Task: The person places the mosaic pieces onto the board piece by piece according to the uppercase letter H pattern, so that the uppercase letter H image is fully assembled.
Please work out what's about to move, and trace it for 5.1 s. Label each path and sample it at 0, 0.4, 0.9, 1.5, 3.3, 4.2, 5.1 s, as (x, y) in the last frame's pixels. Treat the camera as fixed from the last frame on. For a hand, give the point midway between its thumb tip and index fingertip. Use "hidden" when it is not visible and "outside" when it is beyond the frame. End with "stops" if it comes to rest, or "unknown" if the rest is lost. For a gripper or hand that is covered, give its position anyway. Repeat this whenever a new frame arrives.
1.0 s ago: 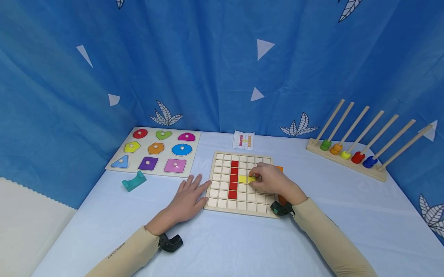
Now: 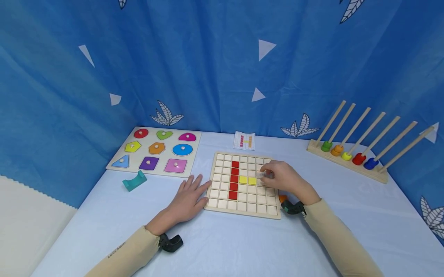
orange square mosaic tile: (280, 169) (280, 169) (280, 169) (280, 169) (280, 169) (279, 169) (265, 164)
right hand: (261, 178) (274, 176) (278, 175) (280, 173) (281, 171) (279, 171) (263, 166)

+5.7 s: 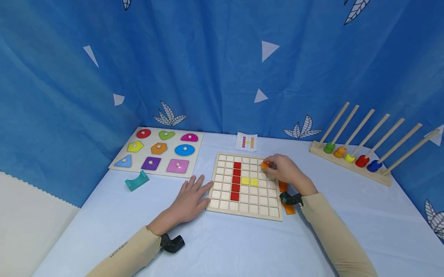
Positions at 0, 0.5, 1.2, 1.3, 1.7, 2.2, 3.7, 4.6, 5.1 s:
right hand: (264, 167) (263, 168) (262, 169) (262, 169) (262, 169) (262, 169) (282, 174) (286, 180) (285, 180)

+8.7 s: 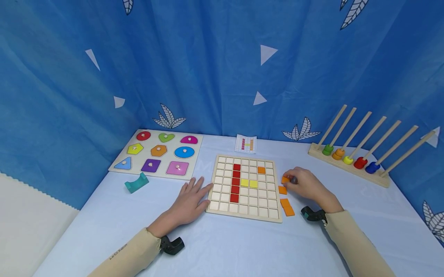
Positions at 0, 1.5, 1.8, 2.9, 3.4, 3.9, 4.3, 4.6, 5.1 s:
orange square mosaic tile: (285, 180) (273, 177) (267, 176) (262, 176) stops
right hand: (285, 183) (272, 180) (265, 178) (262, 178) (261, 177) (261, 177) (262, 178) (269, 178) (281, 183)

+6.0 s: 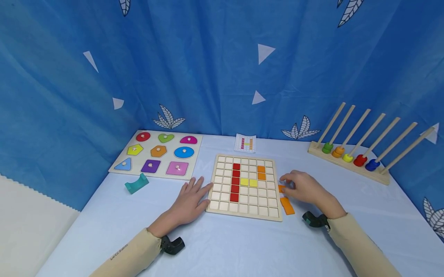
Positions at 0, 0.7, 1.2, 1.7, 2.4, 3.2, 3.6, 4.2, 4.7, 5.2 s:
orange square mosaic tile: (282, 189) (281, 188) (282, 188) (282, 187) (282, 187) (282, 188) (279, 184) (268, 181) (263, 181) (262, 182)
right hand: (282, 188) (282, 189) (281, 191) (281, 191) (282, 191) (281, 190) (278, 188) (267, 185) (262, 185) (260, 185)

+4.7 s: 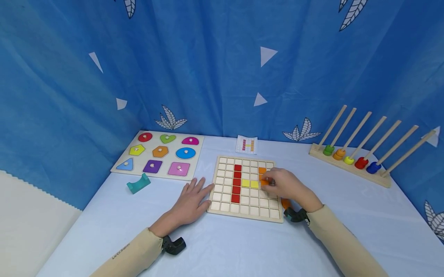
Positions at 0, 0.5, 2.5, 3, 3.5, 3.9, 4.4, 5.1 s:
right hand: (263, 186) (261, 186) (262, 188) (262, 188) (268, 188) (279, 195) (283, 200) (283, 204)

